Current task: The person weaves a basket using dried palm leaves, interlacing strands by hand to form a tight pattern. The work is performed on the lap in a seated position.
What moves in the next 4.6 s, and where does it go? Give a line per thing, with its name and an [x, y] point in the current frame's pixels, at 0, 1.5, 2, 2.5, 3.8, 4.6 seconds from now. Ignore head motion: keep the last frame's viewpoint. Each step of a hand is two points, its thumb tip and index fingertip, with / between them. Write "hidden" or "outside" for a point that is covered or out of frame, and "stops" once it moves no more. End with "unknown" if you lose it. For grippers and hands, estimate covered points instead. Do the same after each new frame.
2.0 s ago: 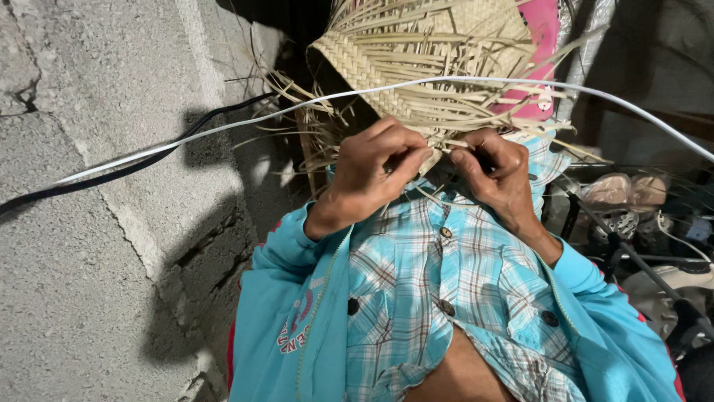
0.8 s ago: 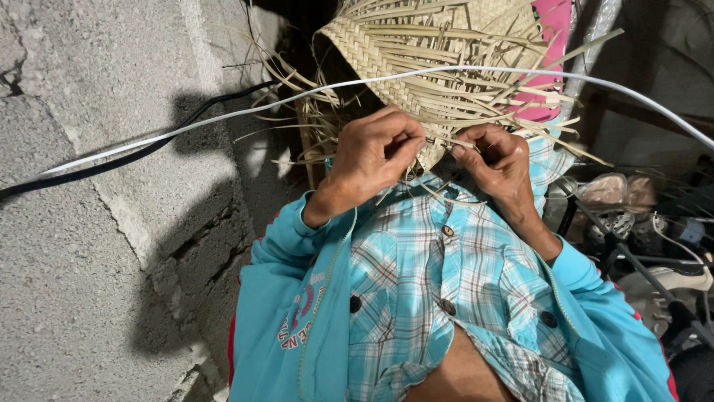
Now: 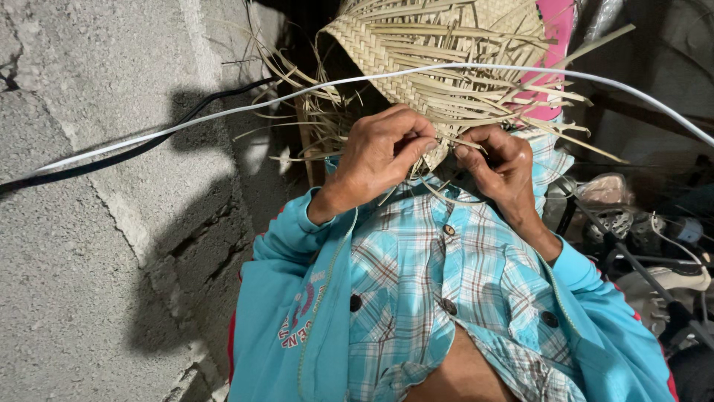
partly woven palm leaf basket: [437, 58] [433, 60] [432, 59] [433, 63] [434, 61] [425, 69]
thin gray metal weaving tool: hidden hidden hidden [561, 182] [568, 186] [525, 194]
left hand: [433, 142]/[429, 137] [429, 145]/[435, 128] [423, 134]/[414, 117] [418, 135]/[417, 131] [410, 122]/[419, 130] [406, 140]/[410, 136]
right hand: [461, 149]/[462, 149] [518, 179]/[501, 152] [603, 164]/[598, 143] [477, 162]/[452, 128] [470, 162]/[448, 129] [441, 175]/[435, 144]

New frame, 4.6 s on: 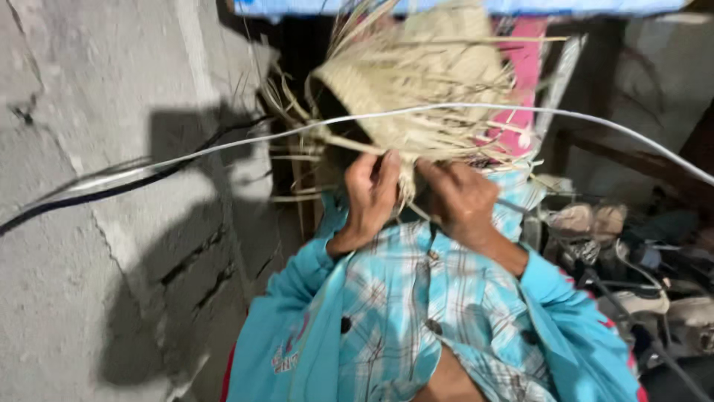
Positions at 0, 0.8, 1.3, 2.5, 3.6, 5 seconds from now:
partly woven palm leaf basket: [411, 89] [397, 117] [407, 101] [421, 86] [414, 94] [410, 93]
thin gray metal weaving tool: [505, 203] [493, 215] hidden [535, 186] [527, 174] [519, 197]
left hand: [394, 155]/[398, 151] [393, 180]/[399, 174] [406, 175]/[413, 175] [405, 172]/[378, 146] [413, 171]/[400, 166] [406, 167]/[413, 154]
right hand: [428, 187]/[421, 158] [422, 206]/[416, 178] [436, 192]/[429, 169] [451, 171]/[441, 160] [445, 163]/[446, 162] [448, 184]/[426, 160]

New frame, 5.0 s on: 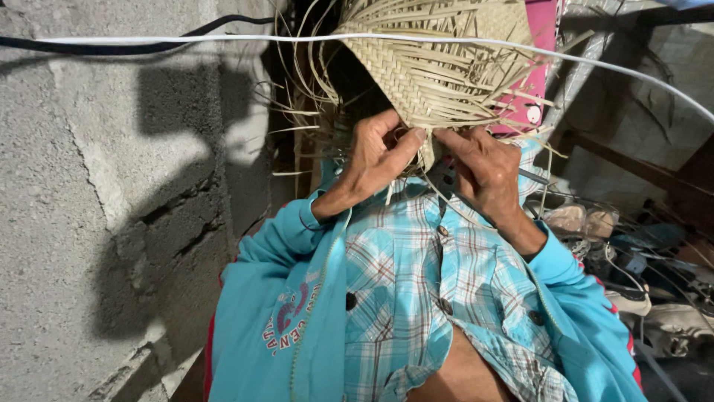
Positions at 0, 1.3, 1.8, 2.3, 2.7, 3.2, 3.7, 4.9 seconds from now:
thin gray metal weaving tool: [528, 174] [543, 183] [540, 180] [523, 167] [525, 168] [518, 163] hidden [528, 170]
left hand: [420, 134]/[427, 123] [411, 117]/[421, 119] [417, 116]/[427, 115] [419, 122]/[426, 115] [434, 141]/[436, 126] [418, 131]/[414, 126] [419, 131]/[415, 127] [431, 131]/[411, 110]
right hand: [457, 158]/[442, 129] [472, 162]/[447, 131] [463, 155]/[441, 123] [455, 145]/[449, 130] [452, 146]/[447, 128] [450, 130]/[448, 124] [451, 134]/[454, 133] [464, 146]/[455, 130]

